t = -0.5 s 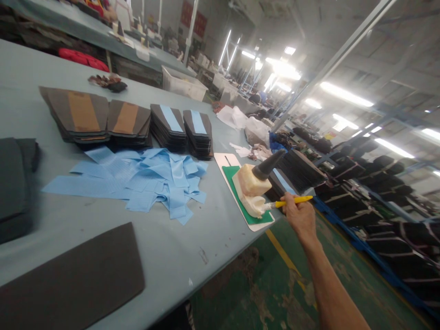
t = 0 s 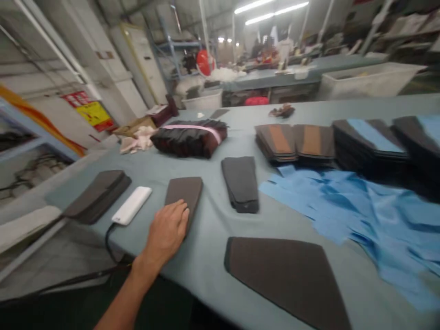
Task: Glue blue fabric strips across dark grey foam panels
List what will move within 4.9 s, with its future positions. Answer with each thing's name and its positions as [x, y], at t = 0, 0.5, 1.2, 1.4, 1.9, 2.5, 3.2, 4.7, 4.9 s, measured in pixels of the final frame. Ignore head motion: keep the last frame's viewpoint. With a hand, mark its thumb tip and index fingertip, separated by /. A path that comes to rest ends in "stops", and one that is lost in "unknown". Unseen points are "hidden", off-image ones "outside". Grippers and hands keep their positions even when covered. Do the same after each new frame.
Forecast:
yellow-handled glue brush: hidden hidden [213, 203] [209, 204] [204, 213] [200, 217] [198, 200] [208, 162] [207, 165]
left hand: [192, 214]/[191, 204] [173, 212]/[183, 210] [169, 216]/[183, 210] [169, 217]/[183, 211] [169, 217]/[183, 211] [170, 217]/[183, 211] [167, 217]/[182, 209] stops

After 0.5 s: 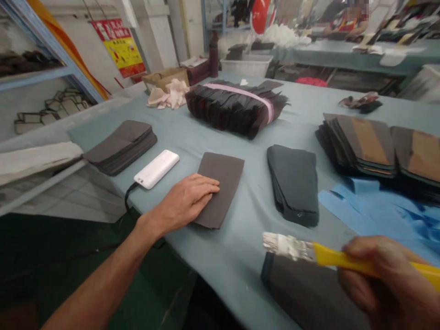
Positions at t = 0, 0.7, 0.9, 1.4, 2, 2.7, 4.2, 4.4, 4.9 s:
yellow-handled glue brush: hidden [280, 202] [275, 202] [273, 215] [267, 218] [264, 192] [276, 141] [277, 146] [276, 145]
left hand: [212, 193]/[221, 192] [206, 195]/[221, 193] [206, 196]/[221, 193] [205, 196]/[222, 193] [206, 197]/[222, 193] [203, 195]/[222, 191] stops

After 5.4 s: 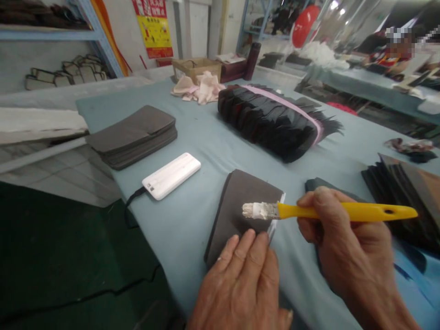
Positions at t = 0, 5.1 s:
dark grey foam panel: [244, 225] outside

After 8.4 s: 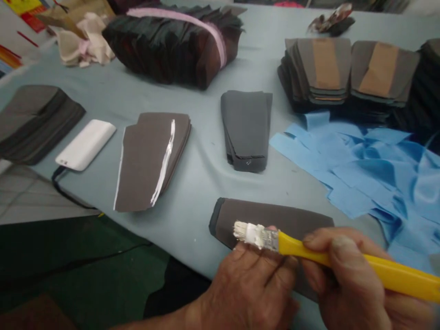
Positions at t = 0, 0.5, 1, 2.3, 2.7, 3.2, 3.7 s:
yellow-handled glue brush: [333, 258] [283, 235] [278, 221] [282, 219] [277, 226] outside outside
left hand: [294, 293]/[300, 260] [287, 282]/[298, 247] [286, 281]/[296, 247] [283, 274]/[291, 242] [284, 273]/[292, 248] [276, 268]/[283, 245] [271, 266]/[280, 241]
right hand: [327, 233]/[304, 254] [260, 215]/[254, 235] [259, 200]/[255, 220] [266, 198]/[257, 216] [269, 202]/[260, 228] outside outside

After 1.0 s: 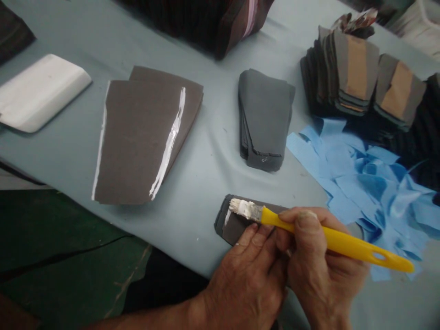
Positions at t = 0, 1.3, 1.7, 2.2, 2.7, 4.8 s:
yellow-handled glue brush: [318, 236] [313, 230] [311, 239] outside outside outside
left hand: [291, 283]/[304, 252] [289, 277]/[300, 247] [293, 278]/[300, 252] [280, 270]/[289, 248] [274, 267]/[285, 243] unknown
right hand: [298, 209]/[280, 227] [298, 206]/[278, 222] [308, 212]/[284, 236] outside outside/[417, 300] [402, 201]/[418, 202]

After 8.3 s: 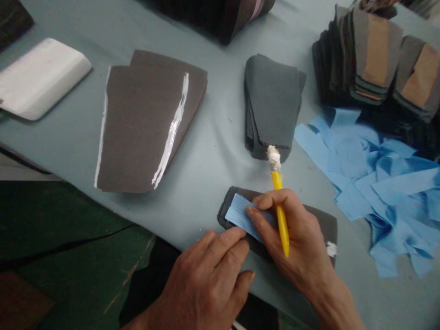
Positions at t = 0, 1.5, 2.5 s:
left hand: [245, 263]/[252, 244] [236, 247]/[244, 229] [237, 248]/[246, 230]

